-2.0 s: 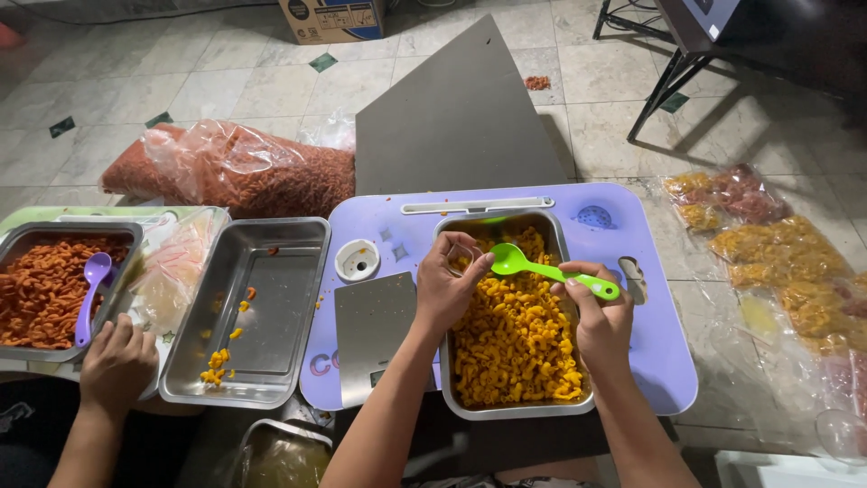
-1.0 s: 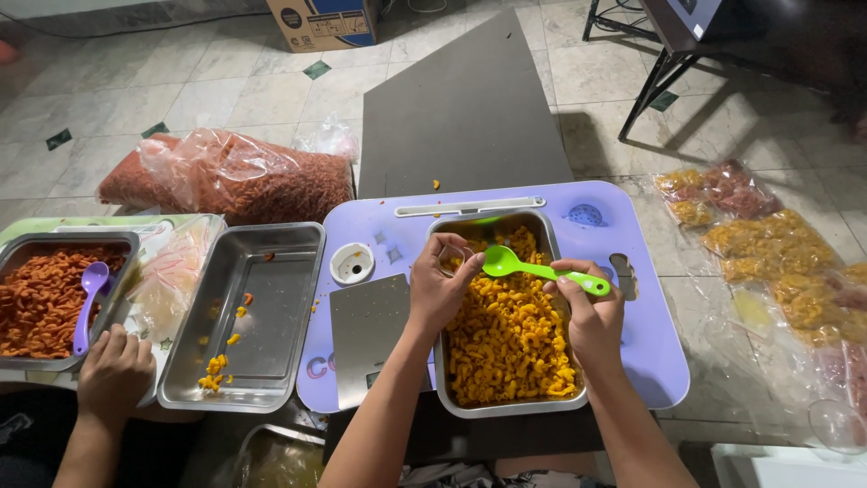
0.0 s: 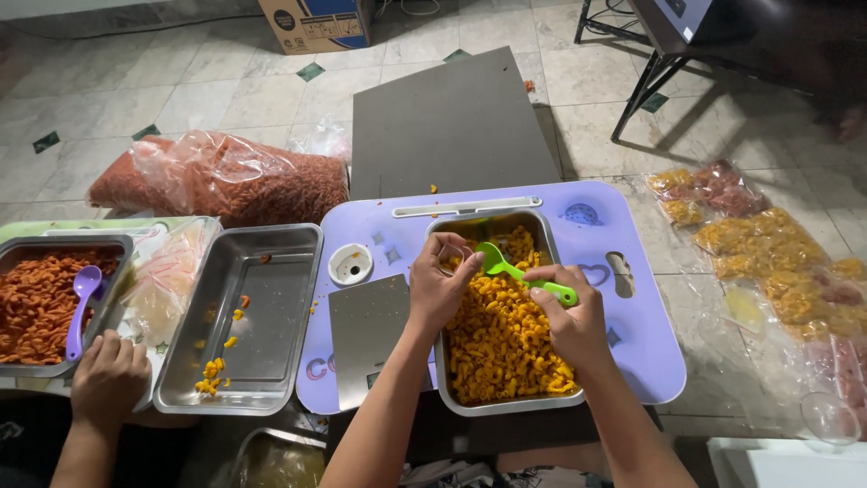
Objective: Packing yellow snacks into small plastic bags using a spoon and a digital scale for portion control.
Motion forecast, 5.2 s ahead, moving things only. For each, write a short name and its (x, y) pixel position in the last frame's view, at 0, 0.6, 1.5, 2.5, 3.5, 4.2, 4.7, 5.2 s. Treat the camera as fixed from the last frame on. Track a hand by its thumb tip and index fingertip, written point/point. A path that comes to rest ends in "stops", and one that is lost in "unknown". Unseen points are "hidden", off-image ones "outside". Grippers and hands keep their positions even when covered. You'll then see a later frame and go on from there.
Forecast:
green plastic spoon: (524, 275) (539, 253) (532, 273) (531, 270) (511, 257) (534, 265) (518, 262) (525, 275)
small clear plastic bag: (451, 260) (453, 259) (451, 260) (464, 271) (426, 330) (439, 259) (454, 258) (451, 258)
left hand: (479, 253)/(462, 243) (484, 253)/(465, 245) (482, 254)/(463, 244) (482, 251)/(477, 232) (460, 332)/(452, 313) (467, 243)/(454, 238) (488, 252)/(469, 243) (480, 249)/(465, 242)
right hand: (535, 286)/(526, 277) (564, 279)/(553, 259) (552, 274)/(533, 267) (546, 271)/(531, 260) (526, 277)/(514, 262) (564, 263)/(543, 255) (566, 286)/(540, 264) (544, 274)/(525, 269)

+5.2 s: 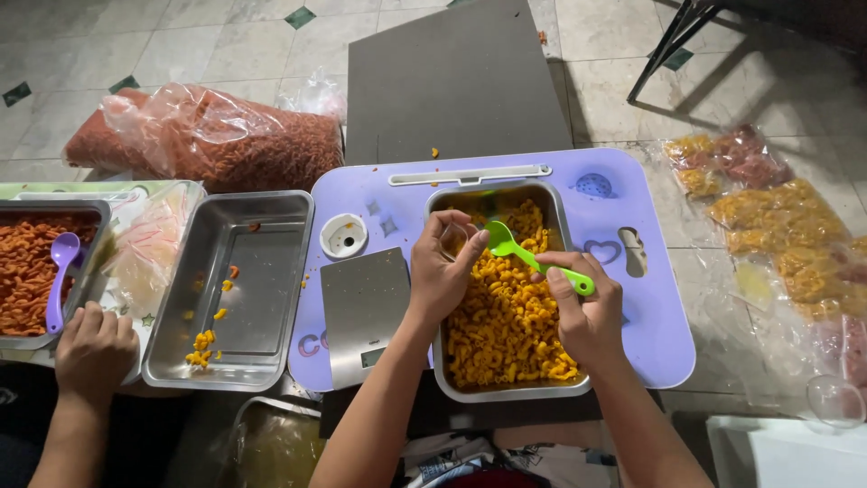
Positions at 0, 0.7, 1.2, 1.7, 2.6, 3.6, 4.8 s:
green plastic spoon: (535, 262) (546, 256) (537, 252) (525, 253) (536, 267) (542, 239) (540, 263)
right hand: (555, 263)/(535, 255) (568, 258)/(551, 253) (558, 257)/(541, 249) (539, 260)/(525, 248) (552, 268)/(534, 264) (575, 265)/(556, 245) (565, 261)/(543, 255)

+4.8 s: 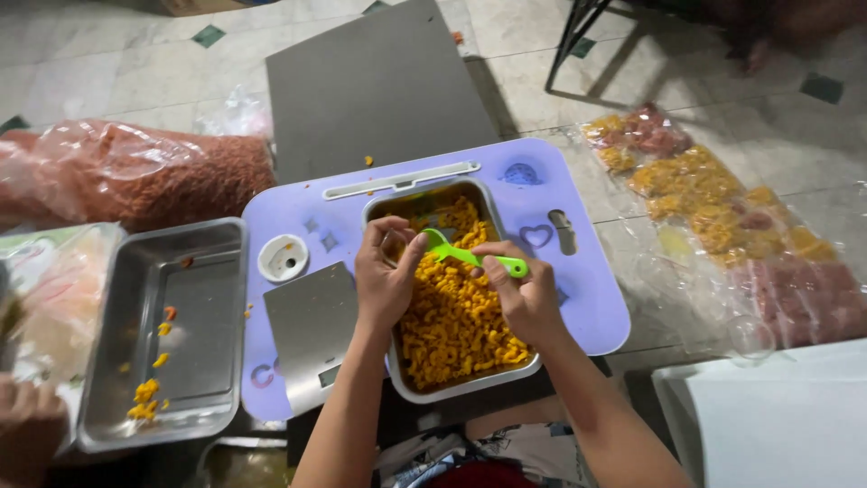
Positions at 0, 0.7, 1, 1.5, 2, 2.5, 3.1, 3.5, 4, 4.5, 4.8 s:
green plastic spoon: (473, 258) (470, 253) (472, 252) (477, 235) (460, 258) (474, 252) (475, 246) (477, 248) (477, 257) stops
right hand: (495, 251)/(475, 248) (490, 249)/(471, 247) (490, 252)/(473, 249) (510, 246)/(489, 233) (507, 286)/(480, 259) (495, 251)/(478, 244) (497, 252)/(476, 244) (499, 253)/(478, 246) (498, 253)/(476, 252) stops

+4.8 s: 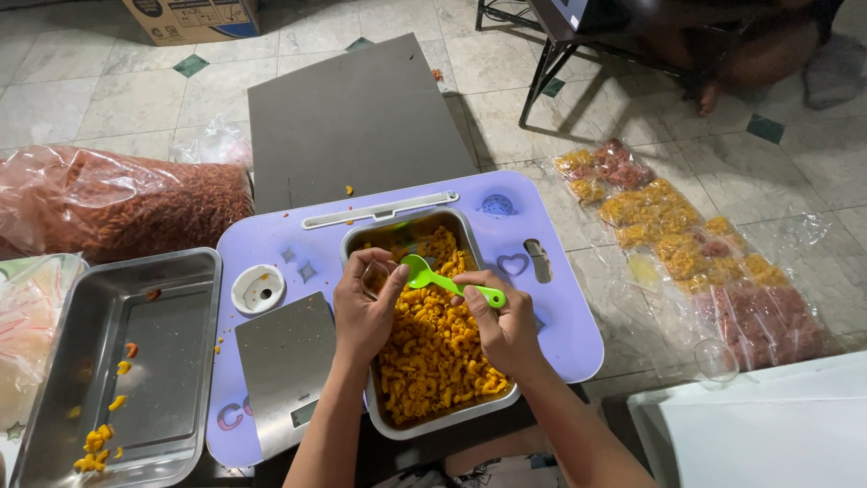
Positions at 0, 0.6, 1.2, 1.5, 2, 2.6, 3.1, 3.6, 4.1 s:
green plastic spoon: (451, 285) (451, 281) (455, 272) (455, 272) (457, 273) (458, 269) (457, 262) (446, 289) (431, 283)
right hand: (472, 284)/(450, 282) (476, 280)/(455, 275) (482, 282)/(461, 270) (482, 283)/(460, 271) (483, 282)/(460, 270) (486, 281)/(463, 269) (486, 282)/(467, 264) (493, 326)/(468, 298) (449, 292)/(433, 281)

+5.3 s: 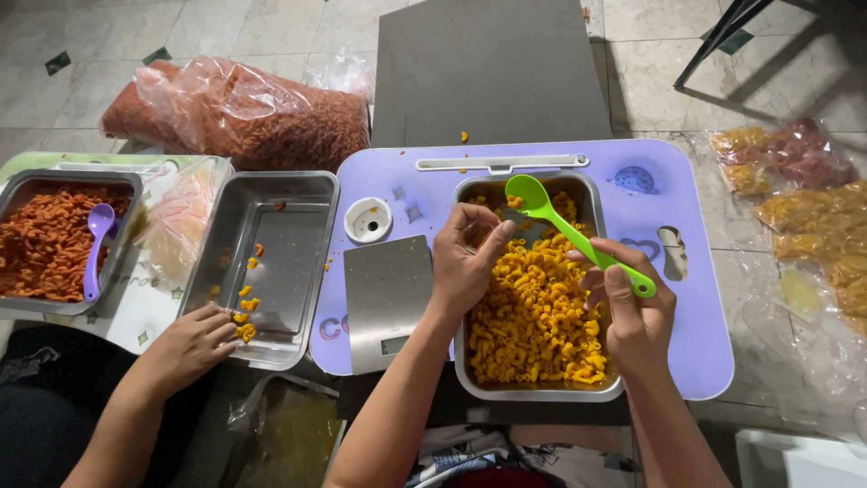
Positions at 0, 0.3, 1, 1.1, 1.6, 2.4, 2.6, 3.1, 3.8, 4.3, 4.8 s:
green plastic spoon: (578, 239) (589, 240) (580, 258) (570, 263) (567, 260) (581, 252) (591, 243) (586, 243) (578, 255) (593, 245) (577, 259)
right hand: (615, 267)/(591, 244) (637, 281)/(609, 248) (611, 271)/(585, 254) (599, 270)/(573, 259) (599, 267)/(574, 260) (620, 261)/(591, 251) (628, 268)/(601, 248) (612, 276)/(591, 254) (611, 267)/(585, 254) (628, 276)/(607, 250) (604, 264)/(580, 254)

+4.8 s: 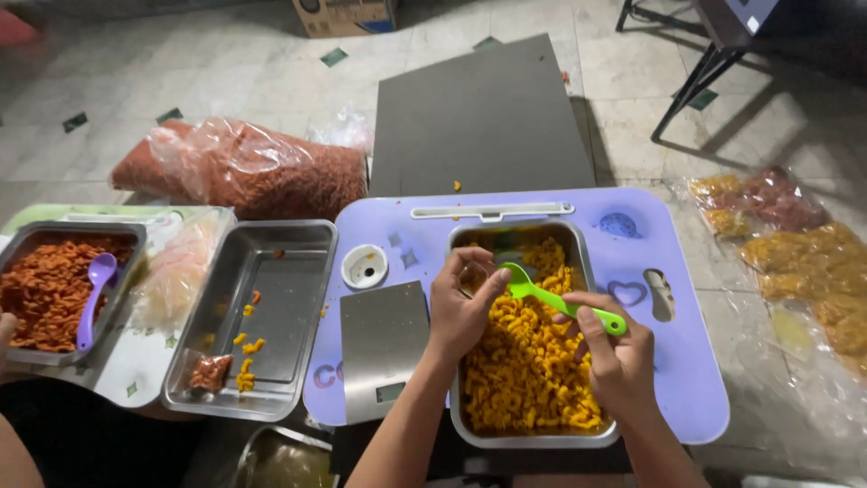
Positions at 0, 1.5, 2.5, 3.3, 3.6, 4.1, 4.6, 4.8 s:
green plastic spoon: (559, 302) (554, 300) (558, 293) (574, 279) (556, 299) (551, 297) (562, 296) (562, 296)
right hand: (584, 306)/(562, 297) (576, 314)/(558, 302) (584, 300)/(563, 291) (603, 315)/(586, 291) (580, 308)/(560, 299) (578, 299)/(557, 293) (601, 297)/(577, 292) (601, 297)/(578, 292)

